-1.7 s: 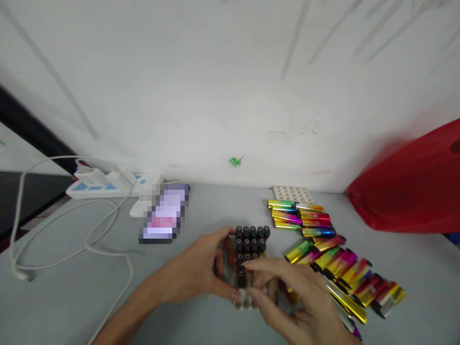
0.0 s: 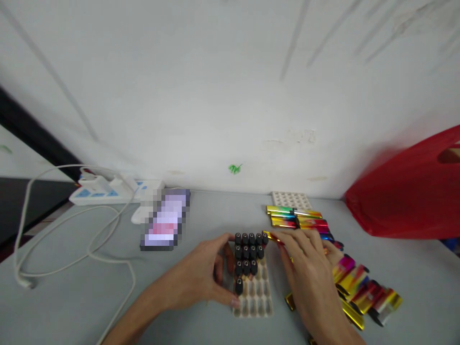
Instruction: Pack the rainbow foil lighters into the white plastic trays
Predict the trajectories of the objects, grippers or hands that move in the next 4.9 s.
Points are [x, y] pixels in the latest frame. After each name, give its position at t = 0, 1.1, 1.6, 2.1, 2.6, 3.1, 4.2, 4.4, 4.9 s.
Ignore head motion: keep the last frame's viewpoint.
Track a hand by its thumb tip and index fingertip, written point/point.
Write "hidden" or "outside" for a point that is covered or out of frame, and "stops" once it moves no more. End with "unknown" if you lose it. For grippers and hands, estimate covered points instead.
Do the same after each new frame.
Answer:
magenta and gold foil lighter: [279, 238] [305, 240] [313, 245] [317, 248] [307, 255] [300, 254] [297, 256] [297, 252] [262, 292]
right hand: [285, 245]/[271, 233] [298, 239]/[294, 226] [308, 232]/[297, 248] [324, 229]/[316, 266] [303, 236]/[311, 277] [293, 238]/[303, 275] [292, 237]/[297, 276] [299, 232]/[287, 260] [254, 309]/[250, 292]

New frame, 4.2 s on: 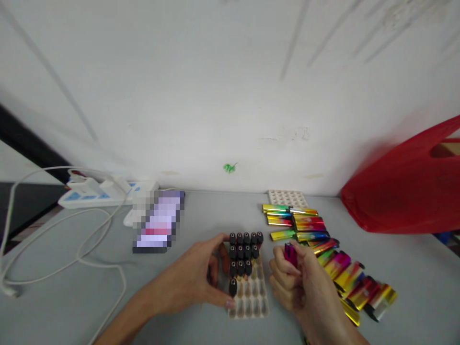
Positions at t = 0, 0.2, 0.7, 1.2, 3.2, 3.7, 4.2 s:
magenta and gold foil lighter: [290, 255] [290, 251] [253, 293] [246, 301] [241, 287] stops
right hand: [286, 236]/[292, 275] [293, 231]/[281, 259] [246, 311]/[243, 294] [244, 318]/[238, 305] [271, 265]/[262, 260] [297, 243]/[286, 241] [297, 217]/[321, 217]

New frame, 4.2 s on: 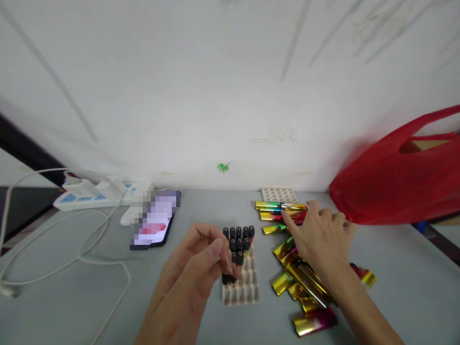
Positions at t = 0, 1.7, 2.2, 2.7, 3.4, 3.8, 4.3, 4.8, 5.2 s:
red and gold foil lighter: hidden [305, 214] [304, 214] [300, 223] [296, 229] [294, 230] [294, 239] [285, 236] [292, 233]
right hand: [287, 212]/[309, 212] [301, 211]/[307, 200] [310, 204]/[302, 226] [296, 214]/[296, 218] [290, 218]/[291, 223] [292, 217]/[293, 229] [294, 211]/[287, 243] [280, 217]/[278, 240] [295, 209]/[298, 250]

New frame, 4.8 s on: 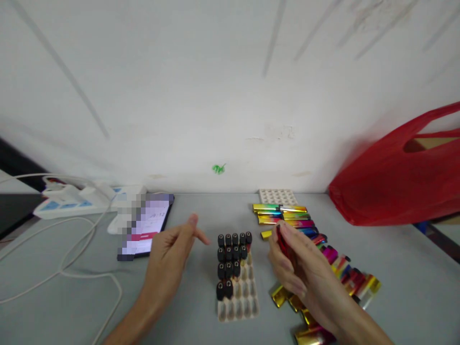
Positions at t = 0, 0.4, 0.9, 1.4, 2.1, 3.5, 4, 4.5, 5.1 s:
white plastic tray: [237, 288] [237, 288] [237, 288] [243, 281] [243, 279] [234, 257] [239, 279] [247, 279] [245, 278]
red and gold foil lighter: [285, 243] [293, 239] [290, 243] [291, 239] [289, 242] [260, 265] [220, 323] stops
left hand: [202, 217]/[210, 239] [226, 327]/[223, 212] [223, 330]/[223, 215] [241, 320]/[216, 211] [236, 303]/[226, 212] [219, 279]/[219, 210] [220, 290]/[223, 214] [223, 268]/[227, 217] [227, 256]/[230, 216]
right hand: [280, 224]/[278, 249] [296, 215]/[300, 259] [285, 228]/[298, 263] [290, 225]/[298, 259] [283, 230]/[296, 263] [268, 252]/[257, 253] unknown

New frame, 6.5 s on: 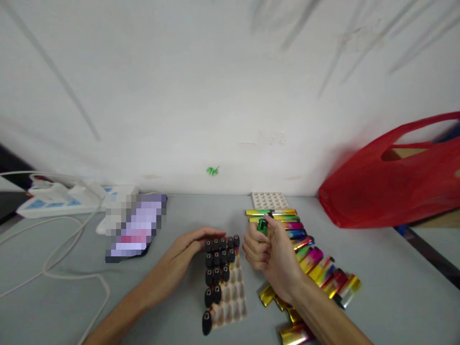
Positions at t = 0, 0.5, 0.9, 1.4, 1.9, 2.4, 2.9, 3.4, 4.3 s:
green and gold foil lighter: [262, 227] [258, 228] [259, 228] [258, 225] [257, 227] [259, 228] [249, 246] [246, 255] [239, 254]
right hand: [260, 215]/[265, 243] [256, 216]/[262, 242] [260, 219]/[260, 242] [258, 217]/[258, 234] [256, 215]/[257, 233] [265, 215]/[248, 225] [250, 241]/[244, 243] [245, 253]/[243, 257] [251, 254]/[244, 251]

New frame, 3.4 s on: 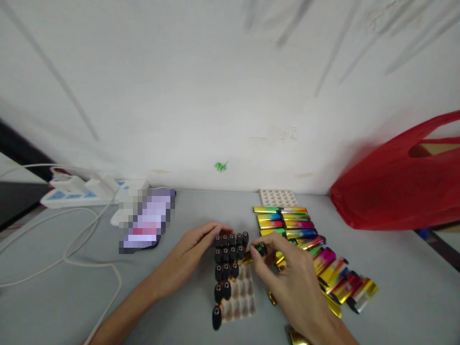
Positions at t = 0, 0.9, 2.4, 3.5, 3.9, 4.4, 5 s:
green and gold foil lighter: hidden hidden [284, 229] [302, 228] [295, 238] [282, 245] [287, 241]
right hand: [254, 250]/[252, 254] [261, 252]/[253, 248] [279, 230]/[278, 217] [304, 213]/[303, 249] [294, 220]/[302, 258] [279, 231]/[288, 267] [290, 229]/[295, 261]

